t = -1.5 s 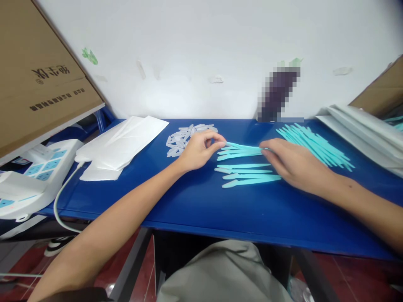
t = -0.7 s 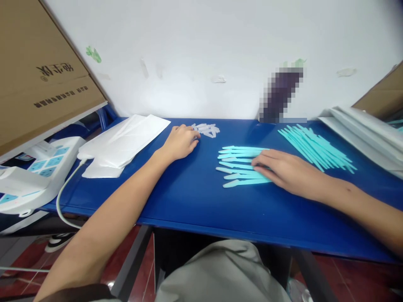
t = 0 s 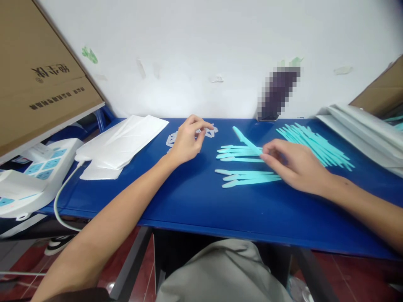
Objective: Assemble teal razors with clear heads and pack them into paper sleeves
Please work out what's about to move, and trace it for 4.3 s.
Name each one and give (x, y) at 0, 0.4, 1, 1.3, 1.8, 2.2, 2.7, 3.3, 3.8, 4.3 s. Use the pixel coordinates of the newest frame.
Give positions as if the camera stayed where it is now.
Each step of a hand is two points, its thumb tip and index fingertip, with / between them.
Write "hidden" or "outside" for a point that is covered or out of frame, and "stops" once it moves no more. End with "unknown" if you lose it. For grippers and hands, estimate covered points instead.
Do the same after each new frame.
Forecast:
teal razor: (248, 142) (252, 139) (252, 145) (256, 143) (254, 147) (251, 151) (243, 168) stops
teal razor: hidden hidden hidden hidden hidden hidden (240, 147) (242, 148) (243, 148) (250, 144)
clear razor head: hidden hidden (215, 131) (221, 138) (227, 142) (228, 150) (221, 168) stops
clear razor head: hidden hidden hidden hidden hidden hidden (195, 148) (202, 150) (209, 149) (215, 135)
left hand: (204, 130)/(213, 131) (222, 141)/(221, 134) (215, 131)/(222, 129) (221, 139)/(220, 138) (227, 141)/(226, 141) (229, 145)/(230, 146) (196, 138)/(198, 137) (198, 149)/(199, 152) (204, 149)/(210, 148) (220, 135)/(214, 137)
right hand: (264, 155)/(266, 159) (271, 146)/(263, 143) (266, 150)/(261, 147) (266, 148)/(263, 147) (264, 151)/(259, 150) (261, 155)/(255, 155) (259, 158)/(249, 157) (261, 157)/(259, 159) (261, 154)/(253, 154) (266, 148)/(262, 150)

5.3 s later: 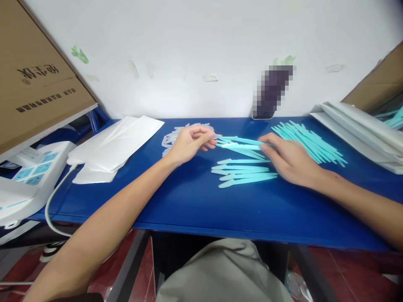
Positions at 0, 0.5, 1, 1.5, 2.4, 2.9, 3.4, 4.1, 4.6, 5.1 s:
clear razor head: (217, 136) (221, 140) (223, 140) (222, 140) (225, 135) (226, 133) hidden hidden hidden hidden
clear razor head: hidden hidden (191, 156) (208, 160) (215, 143) (215, 144) (218, 141) hidden hidden hidden
clear razor head: hidden hidden hidden hidden hidden hidden hidden hidden (207, 143) (214, 149)
left hand: (218, 133)/(214, 138) (217, 137)/(215, 144) (192, 159)/(187, 156) (202, 159)/(203, 161) (217, 146)/(216, 144) (215, 146)/(218, 144) (220, 147)/(219, 145) (203, 143)/(210, 133) (199, 150)/(208, 152) (206, 150)/(210, 151)
right hand: (260, 146)/(258, 149) (259, 150)/(255, 152) (256, 151)/(253, 152) (257, 148)/(255, 150) (259, 145)/(259, 150) (261, 144)/(260, 149) (258, 149)/(254, 153) (248, 153)/(244, 150) (256, 151)/(254, 154) (260, 152)/(260, 156)

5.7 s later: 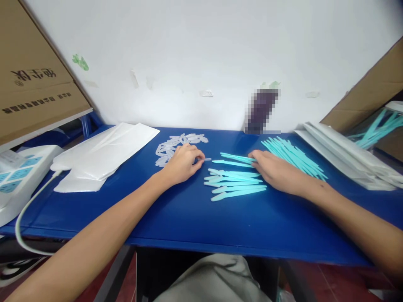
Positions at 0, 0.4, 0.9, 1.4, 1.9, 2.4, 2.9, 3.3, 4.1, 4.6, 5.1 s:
teal razor: (239, 158) (238, 150) (237, 150) (238, 151) (237, 153) (230, 157) (236, 154) (237, 151) (239, 158) (236, 161) (231, 162)
clear razor head: (207, 159) (209, 151) (210, 153) (210, 154) (212, 156) (220, 161) hidden hidden hidden hidden hidden
clear razor head: hidden hidden hidden hidden hidden hidden hidden (199, 158) (214, 152) (218, 158) (217, 160)
left hand: (202, 160)/(203, 162) (205, 154)/(205, 155) (207, 153)/(205, 157) (207, 152)/(202, 159) (210, 154)/(205, 161) (221, 159)/(212, 165) (194, 161)/(194, 158) (197, 159)/(199, 157) (213, 151)/(210, 152) (220, 160)/(217, 162) (197, 149)/(198, 152)
right hand: (251, 164)/(254, 168) (252, 161)/(254, 166) (251, 162)/(247, 165) (250, 162)/(247, 165) (249, 164)/(245, 166) (244, 166)/(240, 169) (252, 162)/(244, 166) (247, 160)/(245, 162) (248, 164)/(245, 166) (246, 166)/(242, 168) (247, 163)/(239, 161)

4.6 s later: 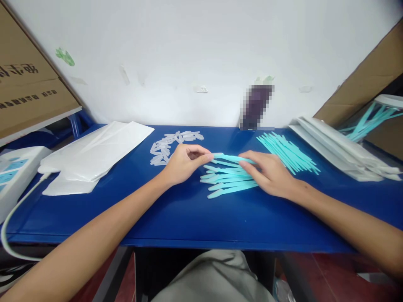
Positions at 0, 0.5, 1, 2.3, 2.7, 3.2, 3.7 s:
clear razor head: hidden hidden hidden (208, 149) (219, 158) hidden hidden
left hand: (216, 156)/(212, 159) (193, 147)/(193, 149) (197, 145)/(199, 142) (209, 144)/(207, 152) (220, 155)/(217, 161) (224, 184)/(223, 160) (231, 180)/(228, 171)
right hand: (242, 162)/(237, 165) (243, 159)/(235, 158) (244, 161)/(240, 163) (244, 159)/(237, 154) (241, 164)/(232, 160) (234, 185)/(223, 163) (239, 179)/(232, 174)

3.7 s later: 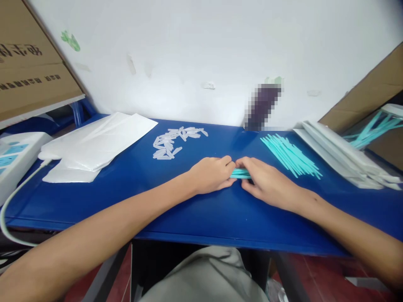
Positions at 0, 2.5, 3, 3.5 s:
bundle of capped teal razors: (239, 173) hidden (277, 163) (267, 169)
white paper sleeve: (104, 140) (104, 140) (105, 136) (100, 49)
left hand: (234, 178)/(230, 169) (362, 190)/(317, 191) (148, 136)/(136, 117) (98, 30)/(111, 49)
right hand: (242, 178)/(235, 173) (246, 166)/(262, 186) (242, 171)/(254, 183) (239, 172)/(260, 181)

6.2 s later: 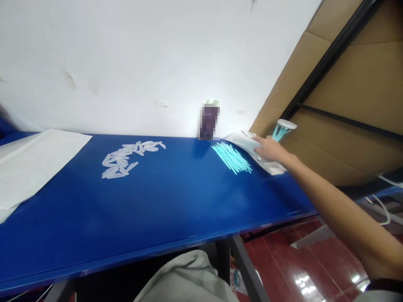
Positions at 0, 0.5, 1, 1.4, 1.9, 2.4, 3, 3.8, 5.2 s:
small bunch of teal razors: hidden (226, 156) (221, 153) (191, 168) (188, 181) (187, 182) (189, 181) (178, 178) (182, 184)
right hand: (254, 148)/(254, 137) (226, 156)/(226, 153) (218, 157)/(221, 156) (192, 172)/(187, 168) (213, 161)/(216, 165) (195, 177)/(188, 178) (194, 188)/(185, 180) (189, 188)/(182, 188) (193, 180)/(182, 178)

